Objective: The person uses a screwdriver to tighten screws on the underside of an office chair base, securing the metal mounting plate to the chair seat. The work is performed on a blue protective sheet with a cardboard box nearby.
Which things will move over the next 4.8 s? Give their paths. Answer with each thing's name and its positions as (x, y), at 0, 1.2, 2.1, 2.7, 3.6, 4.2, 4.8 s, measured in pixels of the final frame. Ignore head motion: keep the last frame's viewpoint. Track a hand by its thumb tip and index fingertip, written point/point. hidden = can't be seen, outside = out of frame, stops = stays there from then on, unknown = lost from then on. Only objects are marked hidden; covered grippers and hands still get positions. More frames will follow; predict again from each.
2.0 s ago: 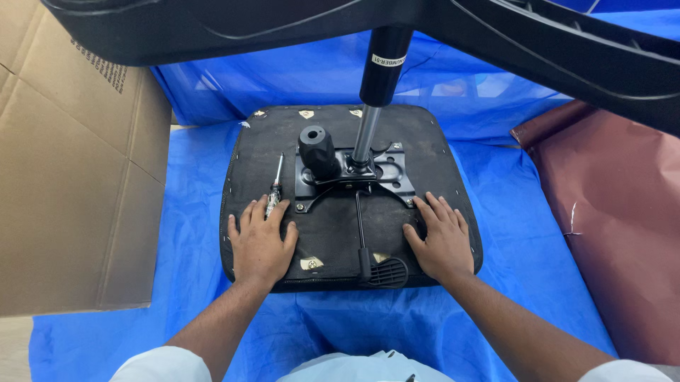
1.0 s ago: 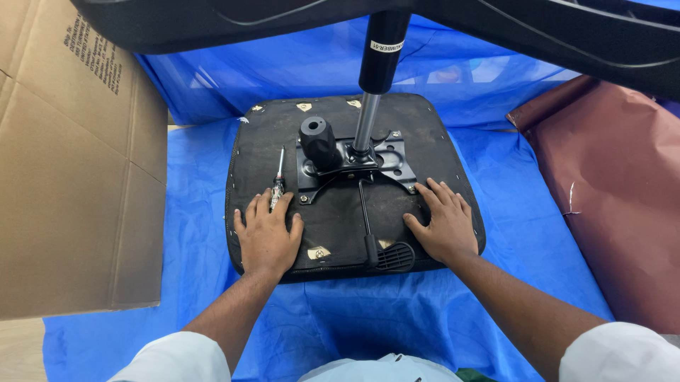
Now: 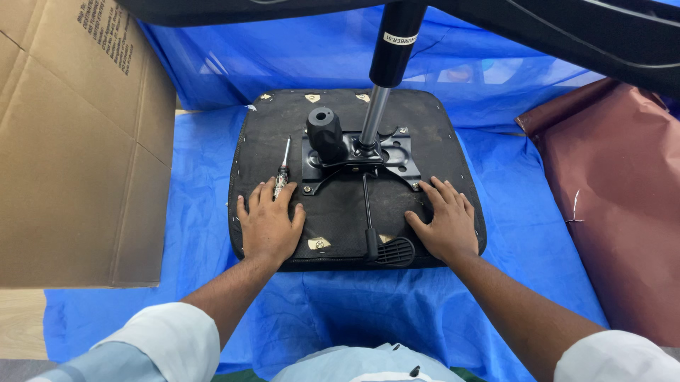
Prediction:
screwdriver with clear handle: (283, 173) (292, 163) (319, 177) (319, 171) (276, 134) (404, 130) (424, 137)
left hand: (298, 207)/(289, 183) (306, 167)/(295, 155) (342, 183)/(326, 185) (339, 177)/(323, 179) (302, 131)/(283, 137) (419, 132)/(407, 127) (436, 140)/(421, 129)
right hand: (408, 215)/(422, 183) (408, 213)/(423, 181) (407, 215)/(422, 182) (408, 215)/(421, 183) (395, 203)/(397, 196) (415, 195)/(420, 181) (418, 191)/(420, 181)

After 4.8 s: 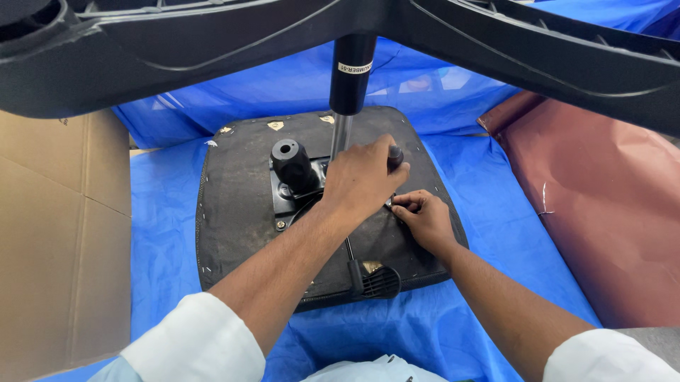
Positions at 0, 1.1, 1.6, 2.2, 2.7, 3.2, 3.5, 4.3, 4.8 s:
screwdriver with clear handle: (393, 162) hidden hidden (392, 187) (387, 192) (392, 188) (396, 184) (403, 186) (404, 190)
left hand: (405, 165)/(389, 154) (425, 148)/(410, 149) (426, 141)/(414, 137) (425, 136)/(410, 138) (414, 135)/(395, 135) (413, 134)/(395, 139) (414, 131)/(402, 133) (415, 133)/(395, 139) (420, 136)/(401, 131)

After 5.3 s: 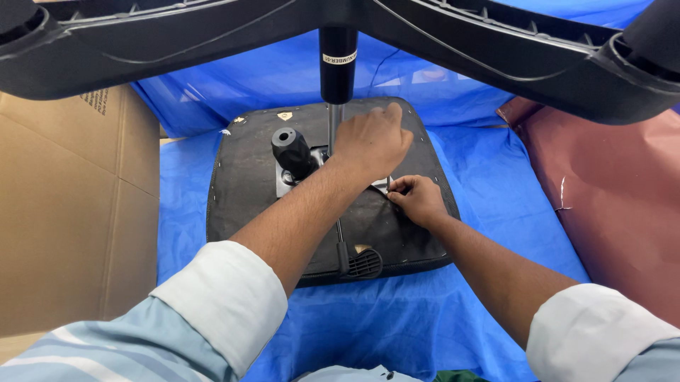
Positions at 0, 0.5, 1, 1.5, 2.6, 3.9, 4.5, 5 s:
left hand: (402, 128)/(388, 126) (388, 128)/(374, 128) (399, 129)/(384, 129) (400, 126)/(382, 134) (389, 128)/(376, 131) (390, 135)/(375, 136) (387, 133)/(378, 122) (398, 137)/(378, 135)

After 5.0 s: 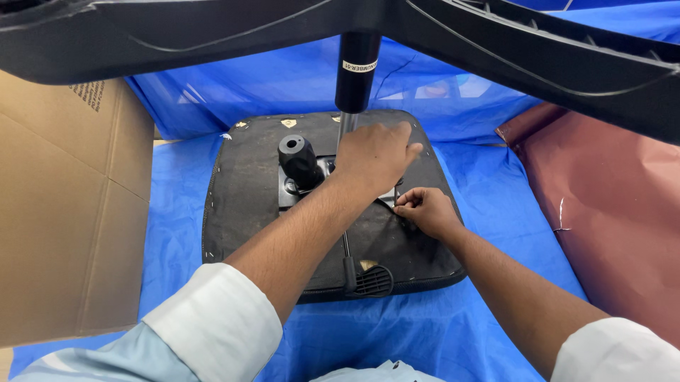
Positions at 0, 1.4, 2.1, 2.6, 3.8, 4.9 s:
left hand: (416, 148)/(394, 145) (415, 145)/(401, 139) (418, 143)/(399, 145) (415, 147)/(402, 136) (419, 145)/(401, 144) (423, 148)/(408, 145)

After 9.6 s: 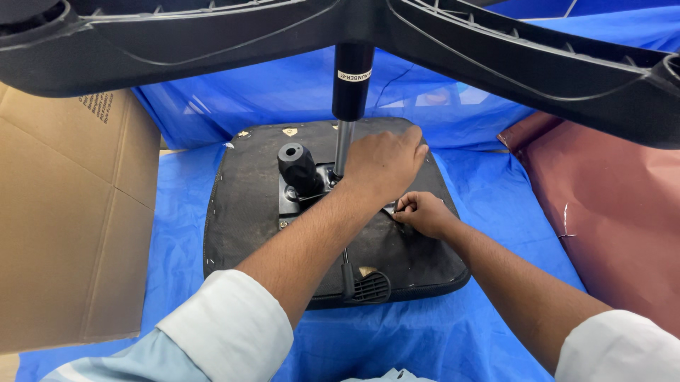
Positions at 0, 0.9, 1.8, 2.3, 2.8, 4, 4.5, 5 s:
left hand: (424, 148)/(408, 147) (415, 150)/(404, 154) (412, 143)/(393, 151) (423, 150)/(401, 155) (418, 148)/(400, 156) (416, 148)/(402, 152) (417, 152)/(401, 152) (419, 145)/(403, 146)

